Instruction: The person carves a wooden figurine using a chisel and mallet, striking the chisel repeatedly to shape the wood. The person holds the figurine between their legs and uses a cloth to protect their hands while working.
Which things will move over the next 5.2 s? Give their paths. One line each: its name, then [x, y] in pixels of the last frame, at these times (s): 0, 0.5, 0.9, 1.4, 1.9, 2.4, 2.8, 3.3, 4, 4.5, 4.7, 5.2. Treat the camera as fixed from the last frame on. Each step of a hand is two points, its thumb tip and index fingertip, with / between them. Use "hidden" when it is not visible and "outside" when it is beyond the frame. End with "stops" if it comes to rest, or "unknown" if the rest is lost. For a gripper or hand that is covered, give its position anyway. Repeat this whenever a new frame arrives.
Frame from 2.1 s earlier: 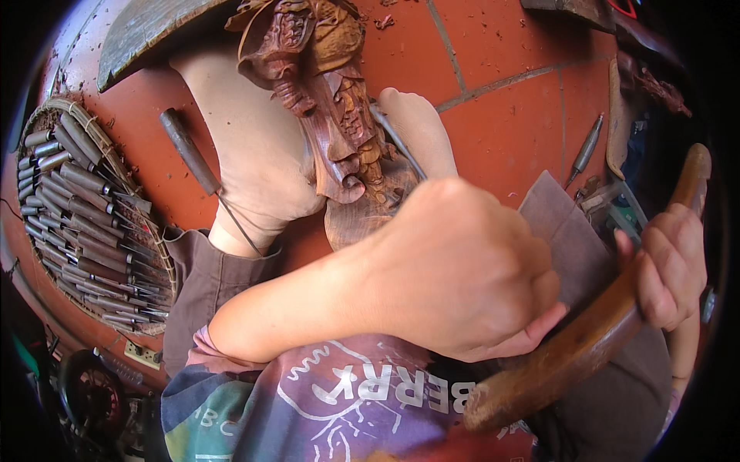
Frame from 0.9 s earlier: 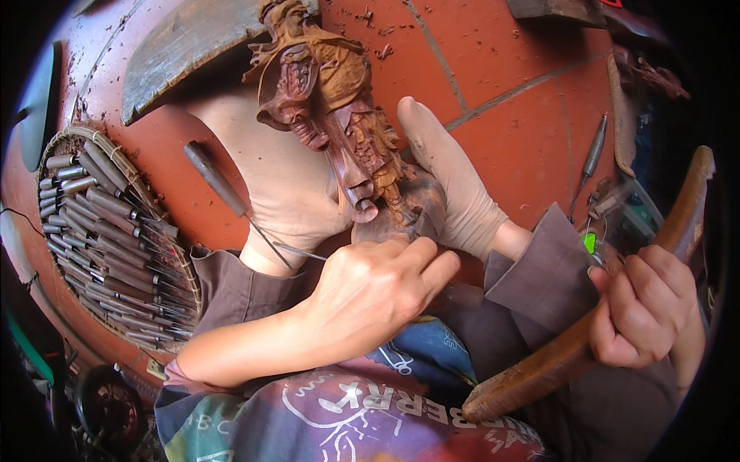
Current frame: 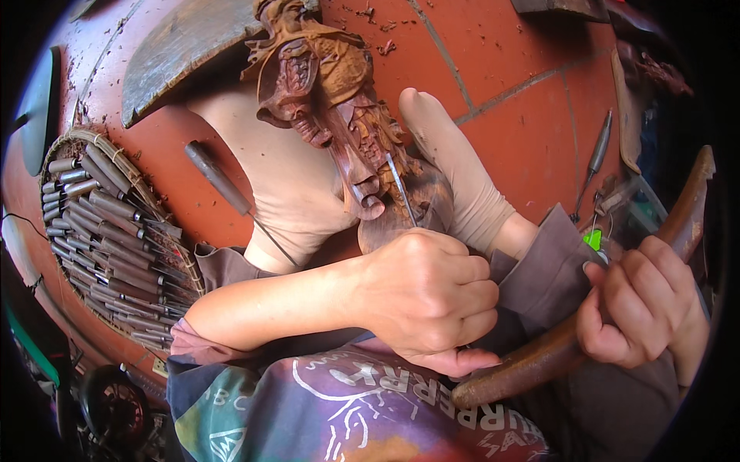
narrow steel chisel with dark handle: [408, 208] [407, 201] [316, 272] [380, 223] [422, 187] [414, 176] [414, 174] [415, 174] [414, 175] [416, 170] [408, 173] [414, 165]
long wooden mallet stick: [575, 341] [569, 335] [570, 336] [566, 336] [582, 327] [584, 325] [585, 322] [585, 323] [585, 323] [603, 304] [613, 285] [633, 278]
left hand: [486, 345]/[453, 313] [482, 342]/[447, 302] [464, 360]/[472, 313] [455, 376]/[416, 319] [515, 307]/[469, 280] [515, 291]/[479, 262] [513, 291]/[476, 260] [510, 293]/[474, 263] [509, 290]/[472, 263] [503, 294]/[467, 265] [497, 292]/[464, 263] [516, 284]/[485, 253]
right hand: [605, 264]/[601, 301] [599, 263]/[598, 294] [600, 265]/[597, 293] [599, 268]/[595, 291] [600, 261]/[604, 286] unknown

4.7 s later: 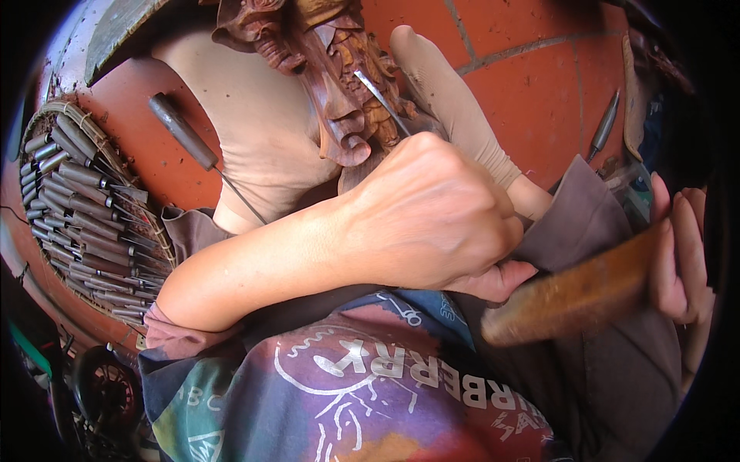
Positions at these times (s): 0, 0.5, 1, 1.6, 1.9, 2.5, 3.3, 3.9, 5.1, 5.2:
narrow steel chisel with dark handle: [399, 122] [407, 112] [412, 128] [409, 113] [402, 105] [407, 125] [411, 118] [404, 109] [400, 158] [403, 162]
long wooden mallet stick: [629, 273] [652, 267] [647, 276] [633, 293] [642, 278] [628, 298] [631, 299] [657, 292] [602, 326] [599, 323]
left hand: [500, 269]/[463, 232] [524, 260]/[490, 221] [532, 284]/[491, 248] [523, 275]/[480, 230] [536, 268]/[489, 222] [518, 280]/[473, 239] [525, 280]/[481, 237] [529, 287]/[483, 243] [489, 328]/[450, 284] [486, 336]/[451, 285]
right hand: [661, 192]/[672, 230] [673, 176]/[684, 207] [665, 188]/[683, 212] [659, 202]/[670, 239] [666, 187]/[685, 227] [647, 205]/[662, 245] [653, 212]/[664, 245] [669, 199]/[688, 227] [631, 245]/[626, 282] [627, 265]/[625, 282]

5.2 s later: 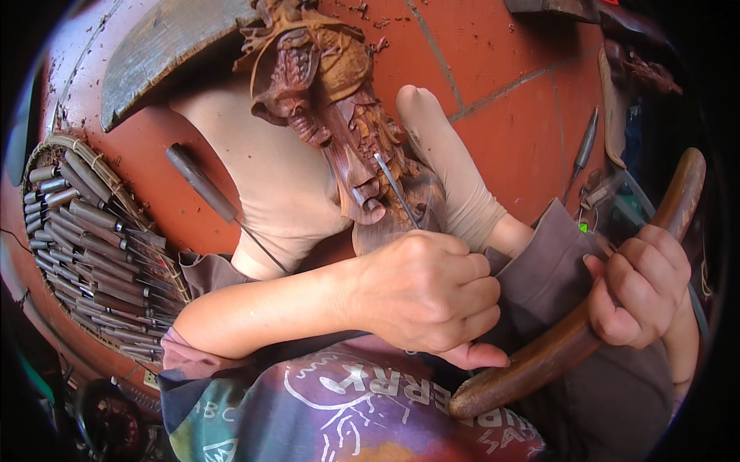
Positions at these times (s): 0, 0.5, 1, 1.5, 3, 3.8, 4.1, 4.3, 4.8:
narrow steel chisel with dark handle: [408, 211] [408, 198] [402, 186] [398, 182] [395, 171] [406, 193] [397, 190] stops
long wooden mallet stick: [584, 326] [584, 325] [585, 323] [586, 321] [639, 315] [616, 326] [606, 323] stops
left hand: [488, 349]/[455, 311] [474, 350]/[455, 304] [480, 333]/[449, 289] [482, 329]/[451, 284] [514, 342]/[457, 293] [503, 344]/[456, 305] [498, 342]/[448, 300] stops
right hand: [604, 274]/[602, 289] [598, 279]/[604, 282] [593, 268]/[604, 280] [595, 256]/[603, 273] [658, 221]/[678, 255] [624, 243]/[643, 269] [611, 247]/[630, 272] stops

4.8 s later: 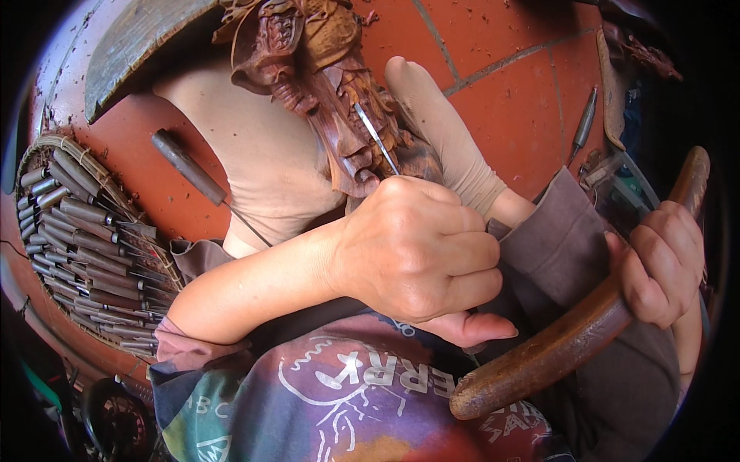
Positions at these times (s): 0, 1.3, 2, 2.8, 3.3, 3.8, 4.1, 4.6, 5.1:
narrow steel chisel with dark handle: [390, 162] [385, 142] [385, 133] [424, 128] [448, 128] [435, 125] [413, 122] [406, 101] [400, 97]
long wooden mallet stick: [610, 307] [645, 290] [654, 288] [657, 261] [659, 262] [660, 264] [658, 268] [680, 250] [651, 192]
left hand: [503, 324]/[446, 280] [513, 331]/[448, 281] [522, 298]/[467, 267] [556, 275]/[542, 220] [545, 284]/[545, 236] [556, 277]/[551, 224] [557, 255]/[545, 197] [589, 194]/[567, 145] [599, 188]/[571, 135]
right hand: [615, 230]/[635, 251] [659, 214]/[682, 249] [662, 192]/[687, 219] [619, 187]/[652, 181] [612, 195]/[646, 184] [607, 203]/[642, 187] [608, 204]/[644, 189] [618, 203]/[635, 189] [573, 196]/[587, 179]

